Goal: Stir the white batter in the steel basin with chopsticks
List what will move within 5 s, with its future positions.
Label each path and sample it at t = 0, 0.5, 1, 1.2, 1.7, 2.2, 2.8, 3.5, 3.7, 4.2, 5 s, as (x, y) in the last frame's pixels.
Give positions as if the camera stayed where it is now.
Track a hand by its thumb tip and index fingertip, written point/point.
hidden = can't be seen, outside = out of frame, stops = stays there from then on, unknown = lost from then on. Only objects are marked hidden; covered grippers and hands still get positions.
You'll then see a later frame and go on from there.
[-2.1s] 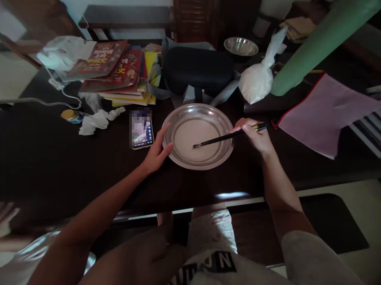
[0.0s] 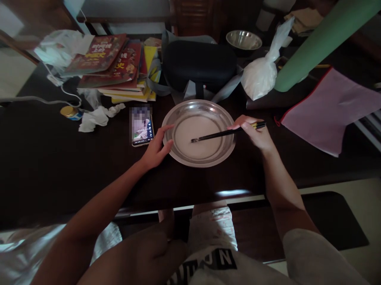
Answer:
pair of black chopsticks: (228, 132) (237, 127) (233, 133) (237, 126) (231, 133) (237, 127) (229, 131) (230, 128) (234, 132) (233, 127) (237, 131)

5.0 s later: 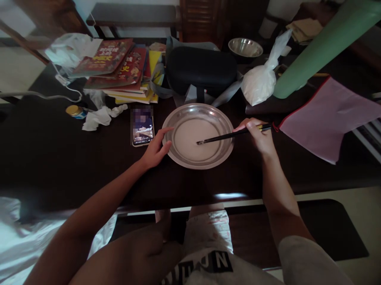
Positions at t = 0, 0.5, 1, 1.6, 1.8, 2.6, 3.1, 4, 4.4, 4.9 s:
pair of black chopsticks: (234, 135) (226, 134) (236, 134) (232, 131) (228, 137) (229, 132) (234, 135) (233, 132) (237, 133) (227, 136)
right hand: (245, 123)/(236, 129) (239, 129)/(231, 133) (247, 122)/(238, 129) (243, 124)/(235, 129) (240, 127)/(232, 132) (243, 125)/(234, 130) (245, 123)/(236, 129) (245, 124)/(236, 129) (247, 121)/(238, 128) (240, 128)/(233, 132)

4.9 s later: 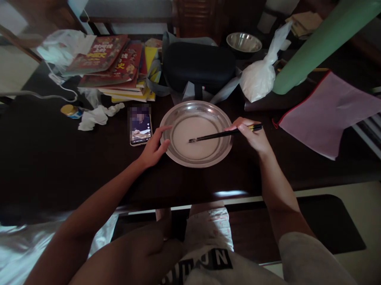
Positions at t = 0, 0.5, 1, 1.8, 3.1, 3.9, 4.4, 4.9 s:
pair of black chopsticks: (226, 134) (236, 131) (227, 133) (229, 129) (226, 133) (235, 131) (227, 134) (236, 130)
right hand: (239, 125)/(232, 130) (246, 119)/(237, 125) (240, 124)/(231, 130) (241, 123)/(233, 127) (240, 125)/(232, 130) (246, 119)/(236, 127) (241, 124)/(233, 129) (246, 118)/(237, 125)

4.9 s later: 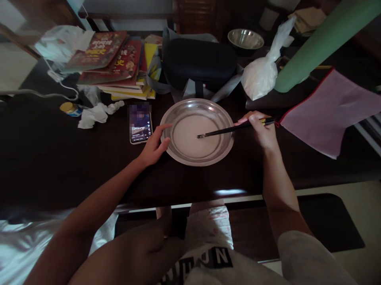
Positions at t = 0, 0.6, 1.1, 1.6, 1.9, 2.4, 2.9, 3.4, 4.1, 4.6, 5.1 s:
pair of black chopsticks: (236, 128) (231, 127) (232, 131) (230, 127) (229, 128) (234, 131) (227, 129) (236, 131) (234, 132) (230, 130) (238, 131)

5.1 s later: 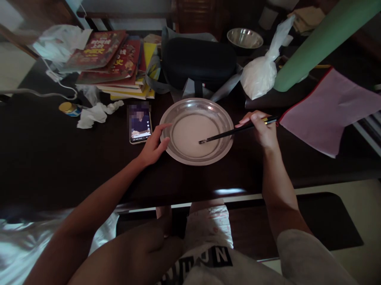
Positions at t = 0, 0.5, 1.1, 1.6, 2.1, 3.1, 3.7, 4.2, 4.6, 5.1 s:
pair of black chopsticks: (238, 131) (228, 130) (231, 132) (235, 127) (233, 131) (234, 132) (238, 130) (228, 131) (228, 129) (238, 128)
right hand: (249, 115)/(239, 123) (242, 121)/(234, 126) (244, 119)/(235, 126) (247, 116)/(237, 123) (245, 117)/(237, 125) (246, 118)/(236, 125) (248, 116)/(238, 123) (242, 120)/(234, 127) (242, 120)/(234, 127) (249, 115)/(239, 123)

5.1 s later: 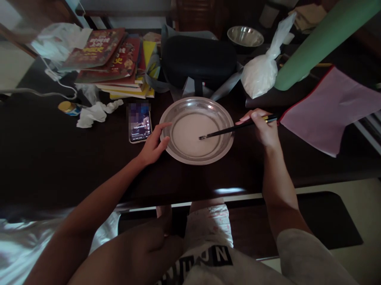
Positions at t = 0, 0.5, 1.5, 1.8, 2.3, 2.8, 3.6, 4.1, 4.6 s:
pair of black chopsticks: (238, 127) (228, 131) (231, 131) (235, 131) (229, 128) (237, 130) (228, 132) (236, 127) (229, 131)
right hand: (249, 113)/(239, 122) (243, 120)/(234, 127) (244, 118)/(236, 127) (247, 116)/(237, 124) (243, 119)/(235, 126) (247, 115)/(238, 124) (242, 120)/(233, 127) (247, 115)/(238, 122) (243, 120)/(234, 126)

